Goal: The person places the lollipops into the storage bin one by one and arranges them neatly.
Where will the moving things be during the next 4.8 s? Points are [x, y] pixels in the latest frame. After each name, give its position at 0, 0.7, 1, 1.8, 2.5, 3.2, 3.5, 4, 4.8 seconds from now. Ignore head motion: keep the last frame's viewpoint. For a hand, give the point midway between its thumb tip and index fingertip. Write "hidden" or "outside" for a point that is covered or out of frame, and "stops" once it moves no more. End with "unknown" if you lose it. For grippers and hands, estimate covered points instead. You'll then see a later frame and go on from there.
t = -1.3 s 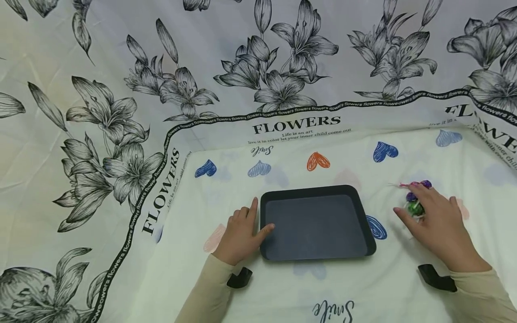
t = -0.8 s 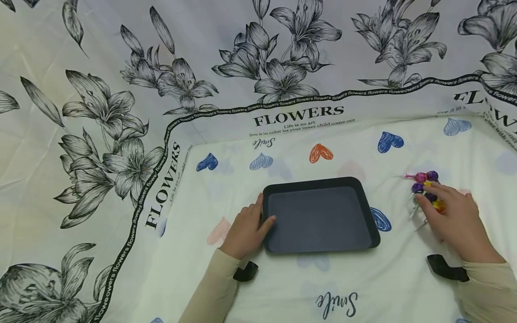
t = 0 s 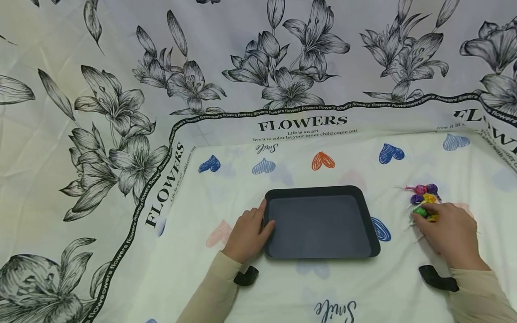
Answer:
green lollipop: [420, 212] [416, 215] [414, 215] [387, 195] [334, 191] [293, 196] [280, 200] [271, 202] [269, 202]
right hand: [416, 213] [412, 215] [414, 215] [385, 195] [333, 191] [292, 196] [278, 201] [268, 202] [264, 203]

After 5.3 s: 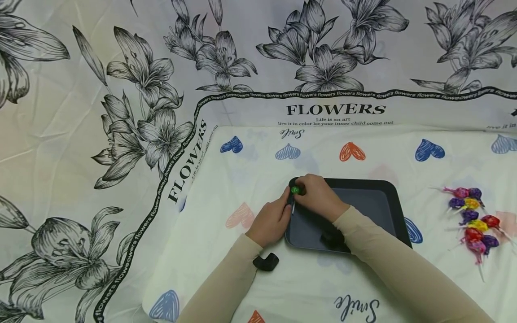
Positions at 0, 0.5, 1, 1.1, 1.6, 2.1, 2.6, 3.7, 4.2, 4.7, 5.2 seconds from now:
right hand: [290, 192] [292, 190] [305, 190] [310, 189] [335, 187] [365, 186] [390, 195] [462, 223] [477, 238] [476, 239] [471, 244]

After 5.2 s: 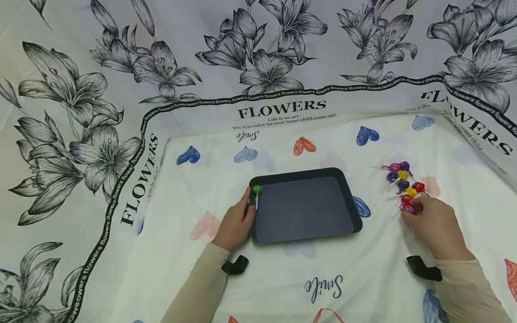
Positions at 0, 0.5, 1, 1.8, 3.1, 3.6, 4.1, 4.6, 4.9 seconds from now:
pink lollipop: [408, 209] [401, 205] [391, 195] [365, 182] [317, 176] [301, 182] [288, 183] [279, 184] [274, 185]
right hand: [404, 211] [397, 208] [386, 198] [359, 184] [313, 176] [296, 183] [281, 184] [272, 185] [267, 186]

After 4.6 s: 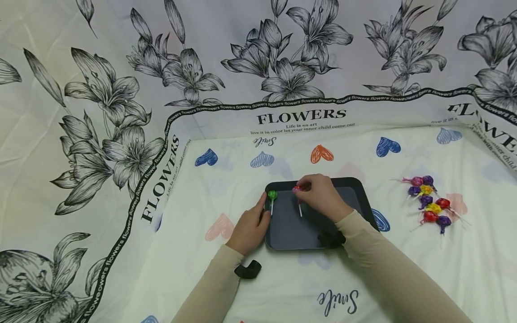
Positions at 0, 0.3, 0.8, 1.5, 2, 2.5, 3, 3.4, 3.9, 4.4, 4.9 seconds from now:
pink lollipop: [296, 190] [291, 192] [285, 194] stops
right hand: [289, 191] [284, 192] [278, 194] [277, 192] [277, 192] [277, 193] [279, 190] [281, 190] [285, 186] [294, 183] [308, 178]

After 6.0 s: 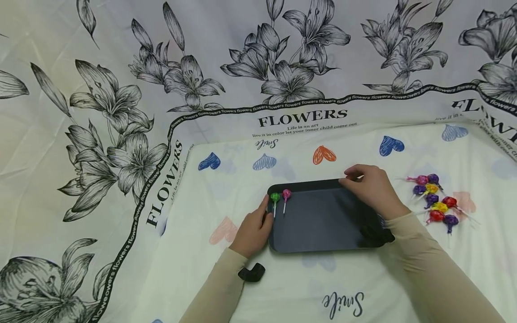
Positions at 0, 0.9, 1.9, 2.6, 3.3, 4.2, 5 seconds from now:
red lollipop: [436, 216] [436, 216] [436, 216] [436, 216] [434, 215] [434, 211] [406, 194]
right hand: [338, 178] [368, 183] [405, 198] [429, 213] [429, 216] [429, 213] [403, 194]

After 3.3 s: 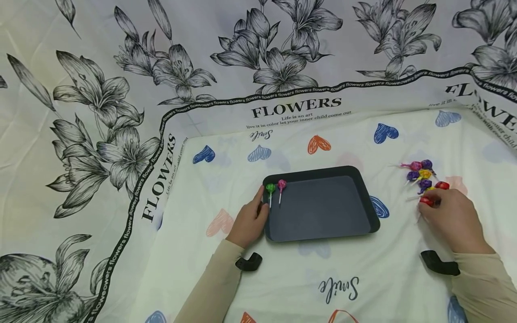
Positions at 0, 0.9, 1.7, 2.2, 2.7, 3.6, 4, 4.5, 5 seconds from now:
red lollipop: [427, 201] [427, 198] [398, 182] [374, 175] [356, 171] [327, 176] [312, 179] [303, 179] [292, 181]
right hand: [422, 203] [422, 200] [396, 182] [371, 175] [353, 171] [325, 176] [311, 180] [301, 181] [291, 182]

